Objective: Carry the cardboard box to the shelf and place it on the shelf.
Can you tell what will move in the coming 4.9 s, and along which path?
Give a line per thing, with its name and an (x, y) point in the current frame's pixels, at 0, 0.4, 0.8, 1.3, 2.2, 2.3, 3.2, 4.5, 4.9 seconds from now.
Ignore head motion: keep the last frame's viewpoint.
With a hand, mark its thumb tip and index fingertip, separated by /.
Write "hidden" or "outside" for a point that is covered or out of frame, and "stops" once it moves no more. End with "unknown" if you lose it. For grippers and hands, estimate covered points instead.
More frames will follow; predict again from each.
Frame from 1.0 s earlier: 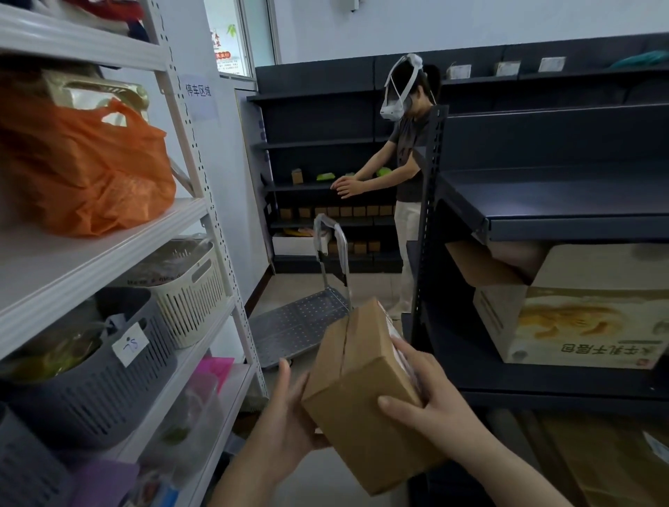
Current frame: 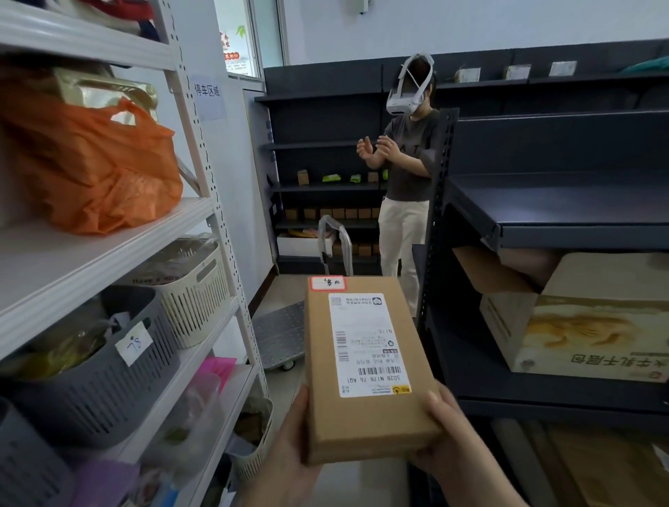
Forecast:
brown cardboard box with white shipping label and red-bordered sticker: (368, 366) (363, 356) (348, 342) (343, 366) (340, 349) (338, 356) (337, 363) (376, 351) (444, 353)
left hand: (316, 380)/(345, 378) (315, 393)/(321, 362) (246, 295)/(281, 303) (260, 342)/(288, 355) (274, 356)/(290, 339) (282, 362)/(300, 340) (290, 378)/(288, 345) (326, 353)/(325, 325) (389, 348)/(386, 323)
right hand: (415, 409)/(397, 376) (434, 395)/(402, 356) (429, 316)/(391, 302) (396, 301)/(370, 300) (373, 358)/(359, 348) (372, 364)/(358, 353) (377, 369)/(377, 339) (416, 354)/(412, 332) (490, 362)/(492, 342)

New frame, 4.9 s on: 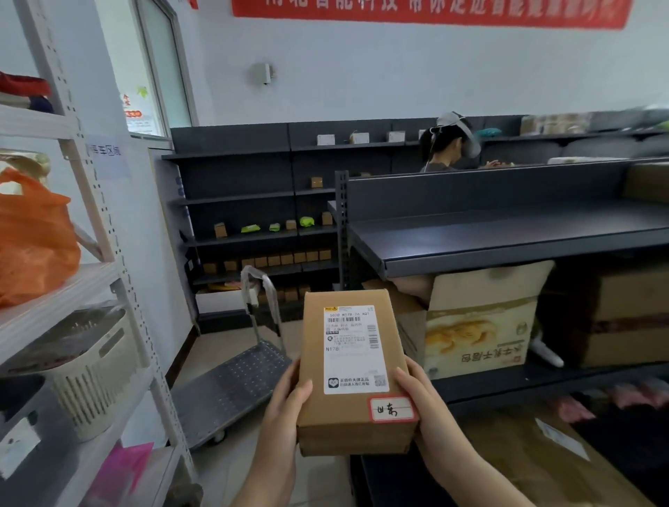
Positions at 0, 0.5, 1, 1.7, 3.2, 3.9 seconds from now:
brown cardboard box with white shipping label and red-bordered sticker: (354, 370) (452, 367) (538, 367) outside outside (667, 193)
left hand: (310, 376)/(305, 354) (405, 364)/(399, 337) (486, 363)/(475, 332) outside/(658, 280) outside (653, 170)/(652, 179)
right hand: (389, 370)/(391, 354) (493, 374)/(490, 358) (586, 384)/(580, 367) outside outside outside/(668, 181)

